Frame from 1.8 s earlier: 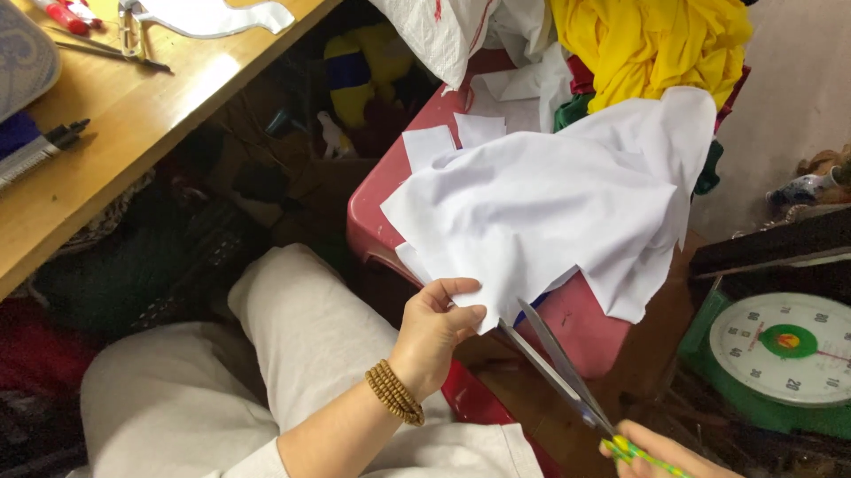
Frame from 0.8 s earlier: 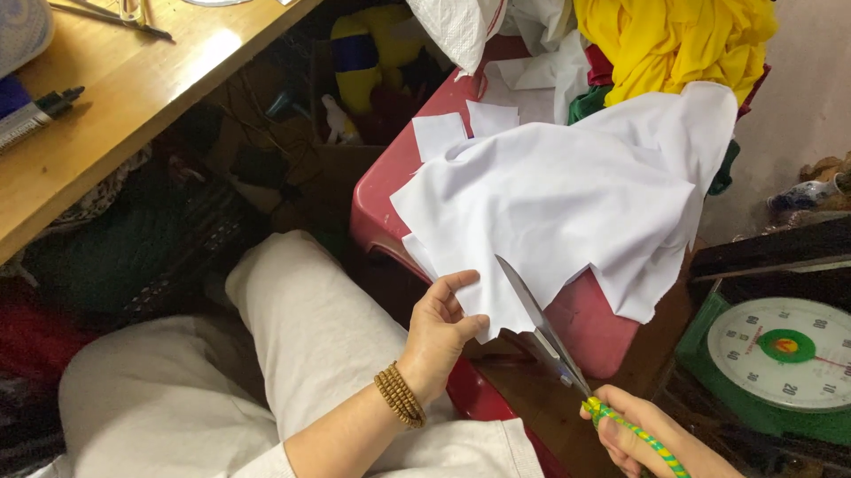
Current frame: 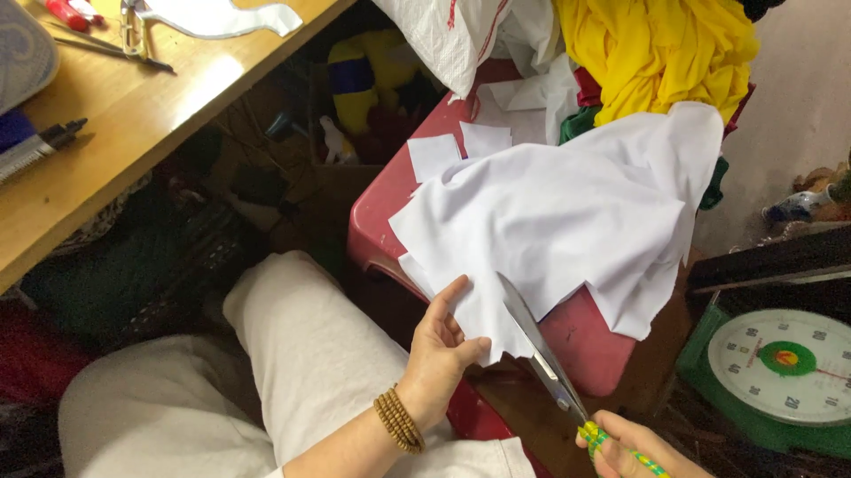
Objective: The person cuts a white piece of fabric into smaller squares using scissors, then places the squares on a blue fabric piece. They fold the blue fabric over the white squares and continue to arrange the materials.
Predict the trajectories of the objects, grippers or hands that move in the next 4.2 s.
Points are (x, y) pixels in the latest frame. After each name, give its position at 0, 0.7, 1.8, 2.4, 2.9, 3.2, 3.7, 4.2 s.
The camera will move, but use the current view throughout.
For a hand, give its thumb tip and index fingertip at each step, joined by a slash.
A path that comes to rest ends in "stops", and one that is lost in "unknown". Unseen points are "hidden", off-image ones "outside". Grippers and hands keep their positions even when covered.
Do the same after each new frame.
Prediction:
scissors with green-yellow handles: (564, 394) (544, 356) (497, 288) (483, 280) (441, 288) (434, 292) (421, 298) (389, 287)
large white fabric: (565, 226) (566, 216) (555, 210) (553, 213) (568, 203) (568, 203) (626, 137) (665, 93)
white fabric strip folded into a square: hidden hidden hidden hidden (428, 253) (443, 276) (438, 276) (417, 271)
left hand: (490, 344)/(465, 280) (491, 339)/(464, 269) (479, 334)/(458, 270) (474, 342)/(456, 275) (451, 284)/(459, 271) (422, 261)/(441, 280) (409, 262)/(431, 283) (377, 256)/(399, 271)
right hand: (618, 471)/(601, 416) (570, 401)/(579, 418) (520, 299)/(528, 350) (503, 294)/(521, 331) (483, 344)/(480, 329) (574, 256)/(606, 211) unknown

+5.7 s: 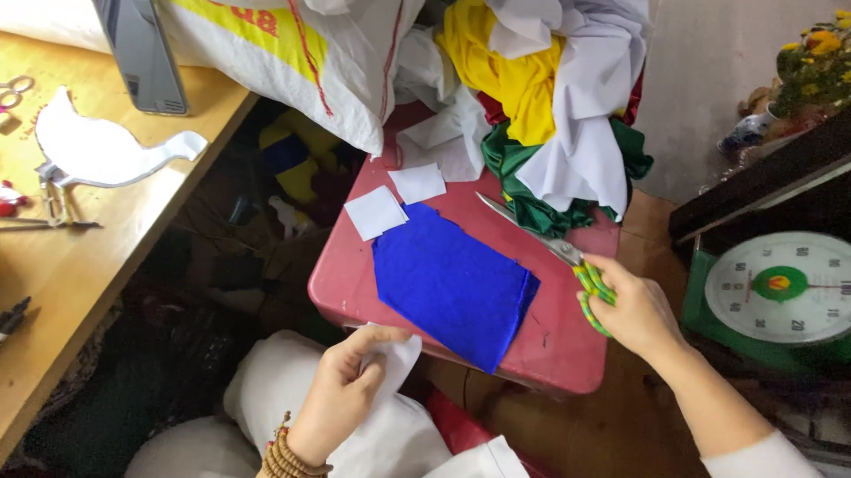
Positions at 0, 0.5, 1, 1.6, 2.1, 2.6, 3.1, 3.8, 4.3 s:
white fabric strip folded into a square: (392, 361) (474, 394) (510, 381) (516, 418) (511, 411) (521, 415) (509, 404) (518, 418) (523, 423)
left hand: (371, 373)/(408, 340) (473, 443)/(452, 338) (505, 400)/(500, 376) (485, 408)/(507, 407) (483, 398)/(500, 396) (490, 403)/(507, 380) (487, 380)/(490, 388) (498, 397)/(496, 385) (496, 391)/(493, 394)
right hand: (588, 299)/(583, 260) (551, 362)/(525, 369) (519, 386)/(499, 363) (526, 387)/(517, 390) (536, 373)/(514, 357) (520, 398)/(513, 357) (521, 412)/(495, 348) (522, 437)/(509, 383) (525, 444)/(514, 387)

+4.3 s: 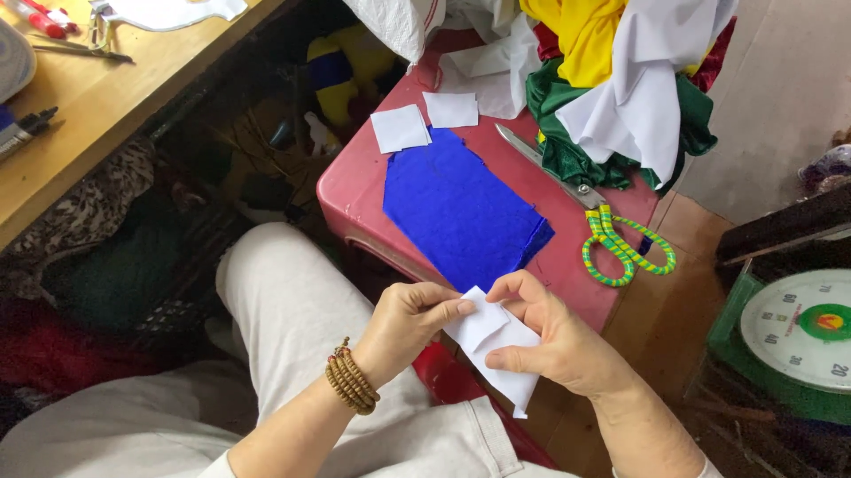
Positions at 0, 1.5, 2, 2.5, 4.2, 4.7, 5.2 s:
scissors with green-yellow handles: (590, 199) (590, 199) (586, 197) (581, 195) hidden (370, 396) (352, 385)
white fabric strip folded into a square: (492, 343) (406, 274) (361, 265) (284, 249) (249, 303) (267, 309) (265, 311)
left hand: (472, 306)/(470, 312) (395, 285)/(409, 270) (341, 275)/(361, 256) (260, 271)/(269, 250) (234, 325)/(240, 308) (251, 333)/(249, 315) (253, 334)/(254, 316)
right hand: (488, 359)/(492, 305) (524, 265)/(507, 241) (459, 92)/(464, 96) (571, 195)/(573, 176) unknown

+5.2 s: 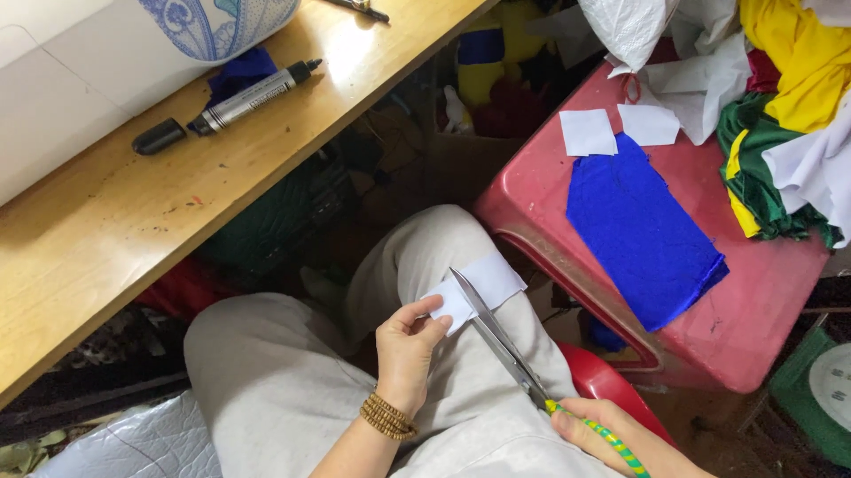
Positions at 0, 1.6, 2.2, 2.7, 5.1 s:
scissors with green-yellow handles: (529, 382) hidden (820, 260) (799, 172) (564, 358)
white fabric strip folded into a square: (459, 297) (483, 276) (577, 244) (714, 195) (461, 224)
left hand: (449, 319)/(443, 299) (474, 276)/(467, 278) (780, 41)/(766, 30) (704, 185)/(702, 151) (464, 228)/(474, 222)

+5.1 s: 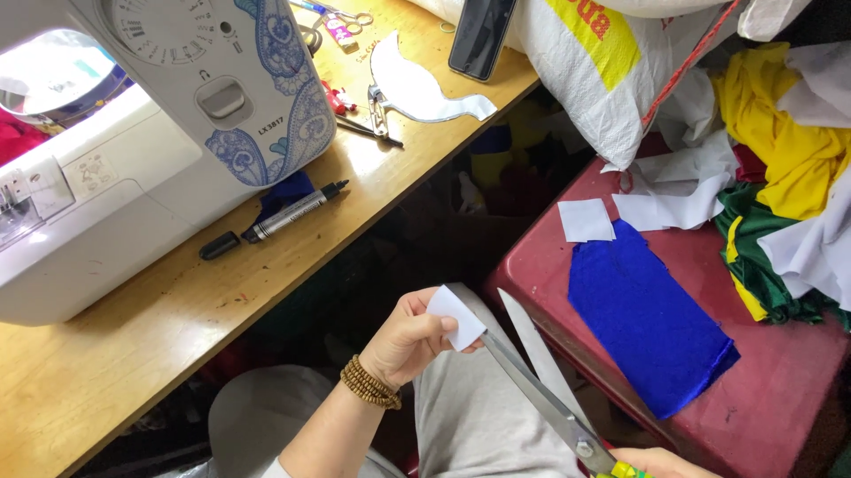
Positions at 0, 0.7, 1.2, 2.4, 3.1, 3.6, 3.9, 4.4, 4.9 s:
scissors with green-yellow handles: (578, 438) (594, 419) (606, 404) (727, 253) stops
white fabric strip folded into a square: (456, 319) (482, 330) (481, 325) (702, 379) (738, 383) (725, 402) (722, 401) (729, 384) (715, 338)
left hand: (458, 324)/(468, 316) (481, 336)/(472, 333) (481, 334)/(474, 328) (705, 385)/(697, 385) (731, 395)/(754, 392) (708, 408)/(715, 403) (708, 405)/(711, 402) (723, 392)/(736, 383) (719, 342)/(718, 341)

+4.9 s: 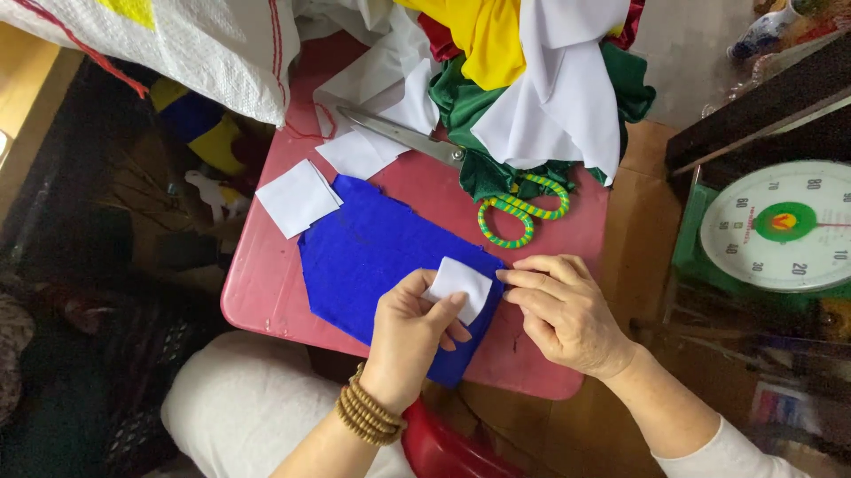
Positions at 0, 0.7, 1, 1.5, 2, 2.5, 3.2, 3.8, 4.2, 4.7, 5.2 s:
white fabric strip folded into a square: (459, 289) (507, 311) (515, 306) (513, 299) (505, 304) (508, 305) (508, 302) (506, 302) (505, 304) stops
stack of white fabric squares: (298, 198) (298, 198) (298, 198) (298, 198) (298, 198) (298, 198) (298, 198) (298, 198) (298, 198) (299, 197) (266, 200)
left hand: (462, 293)/(463, 290) (511, 334)/(513, 334) (479, 363)/(483, 362) (454, 347)/(457, 343) (449, 339)/(460, 321) (469, 340)/(482, 298) (471, 334)/(482, 300) (296, 315)/(301, 300) (230, 197)/(225, 183) (283, 190)/(273, 169) (243, 191)/(231, 199)
right hand: (529, 296)/(509, 298) (521, 311)/(526, 286) (531, 302)/(535, 288) (527, 336)/(522, 301) (515, 348)/(512, 306) (509, 351)/(509, 307) (513, 343)/(512, 307) (512, 340)/(515, 311) (511, 328)/(521, 298) (492, 331)/(528, 269) (491, 308)/(515, 273)

